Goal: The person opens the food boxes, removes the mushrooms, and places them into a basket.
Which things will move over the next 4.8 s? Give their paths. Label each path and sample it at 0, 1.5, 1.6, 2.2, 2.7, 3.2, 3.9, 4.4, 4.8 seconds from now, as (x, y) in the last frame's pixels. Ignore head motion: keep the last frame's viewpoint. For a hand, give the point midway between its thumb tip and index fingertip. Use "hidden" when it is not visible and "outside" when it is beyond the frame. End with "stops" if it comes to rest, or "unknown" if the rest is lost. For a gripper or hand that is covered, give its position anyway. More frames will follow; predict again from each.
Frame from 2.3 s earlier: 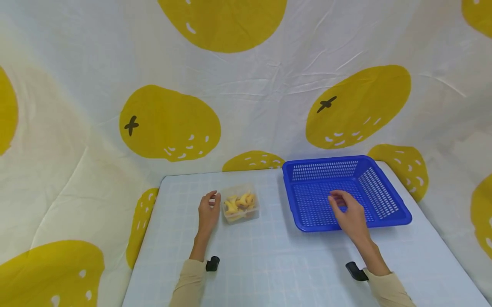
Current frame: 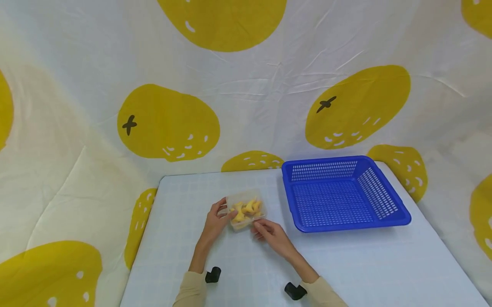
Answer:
right hand: (254, 228) (248, 221) (248, 221) (249, 221) (248, 221) (249, 221) (249, 211) (258, 199) (256, 191)

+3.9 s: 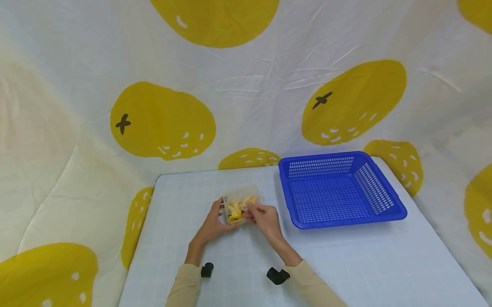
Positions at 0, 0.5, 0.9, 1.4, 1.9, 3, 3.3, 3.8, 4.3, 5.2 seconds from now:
yellow chanterelle mushroom: (247, 205) (247, 205) (247, 205) (247, 205) (247, 205) (247, 205) (247, 205) (247, 205) (246, 207) (257, 195)
left hand: (230, 213) (230, 212) (224, 202) stops
right hand: (246, 209) (255, 197) (253, 189) (252, 182) (250, 172) (250, 174) (252, 179) (244, 192) (242, 213) (258, 191)

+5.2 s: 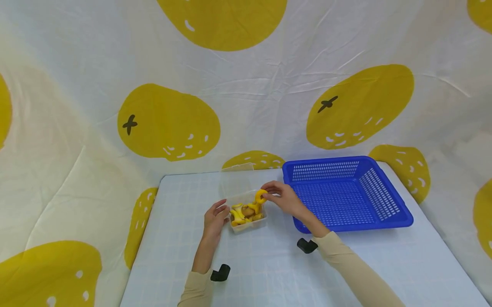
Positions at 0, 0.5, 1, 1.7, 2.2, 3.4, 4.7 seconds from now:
yellow chanterelle mushroom: (261, 197) (275, 190) (293, 188) (308, 201) (304, 213) (309, 216) (309, 216)
right hand: (262, 194) (280, 188) (300, 188) (313, 201) (310, 215) (296, 198) (253, 199)

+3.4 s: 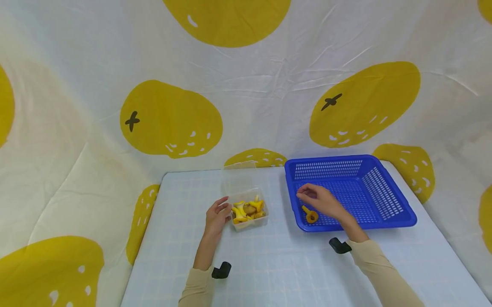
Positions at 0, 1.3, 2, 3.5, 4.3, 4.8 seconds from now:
yellow chanterelle mushroom: (257, 205) (257, 205) (252, 205) (268, 191) (301, 189) (315, 197)
right hand: (298, 197) (255, 198) (250, 207) (268, 190) (303, 187) (317, 195)

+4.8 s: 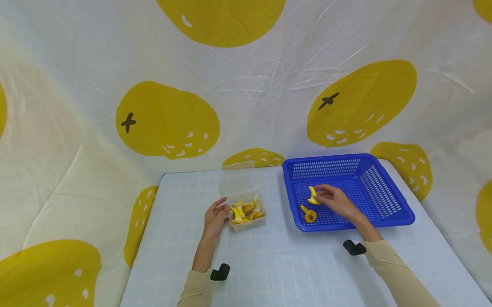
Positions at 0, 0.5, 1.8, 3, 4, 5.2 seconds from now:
yellow chanterelle mushroom: (313, 196) (316, 204) (322, 192) stops
yellow chanterelle mushroom: (239, 211) (239, 211) (239, 211) (240, 213) (248, 207) (290, 190)
right hand: (315, 194) (317, 204) (286, 189) (243, 203) (247, 203) (292, 187)

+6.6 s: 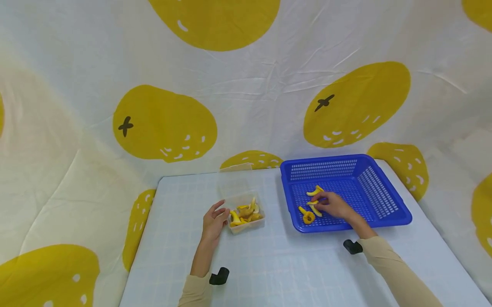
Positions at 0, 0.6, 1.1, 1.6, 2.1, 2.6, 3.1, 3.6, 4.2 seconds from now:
yellow chanterelle mushroom: (235, 219) (235, 219) (235, 219) (235, 219) (235, 219) (235, 219) (234, 218) (235, 216) (242, 211)
right hand: (315, 206) (312, 206) (298, 193) (279, 191) (257, 195) (241, 205) (234, 217) (233, 218) (240, 209)

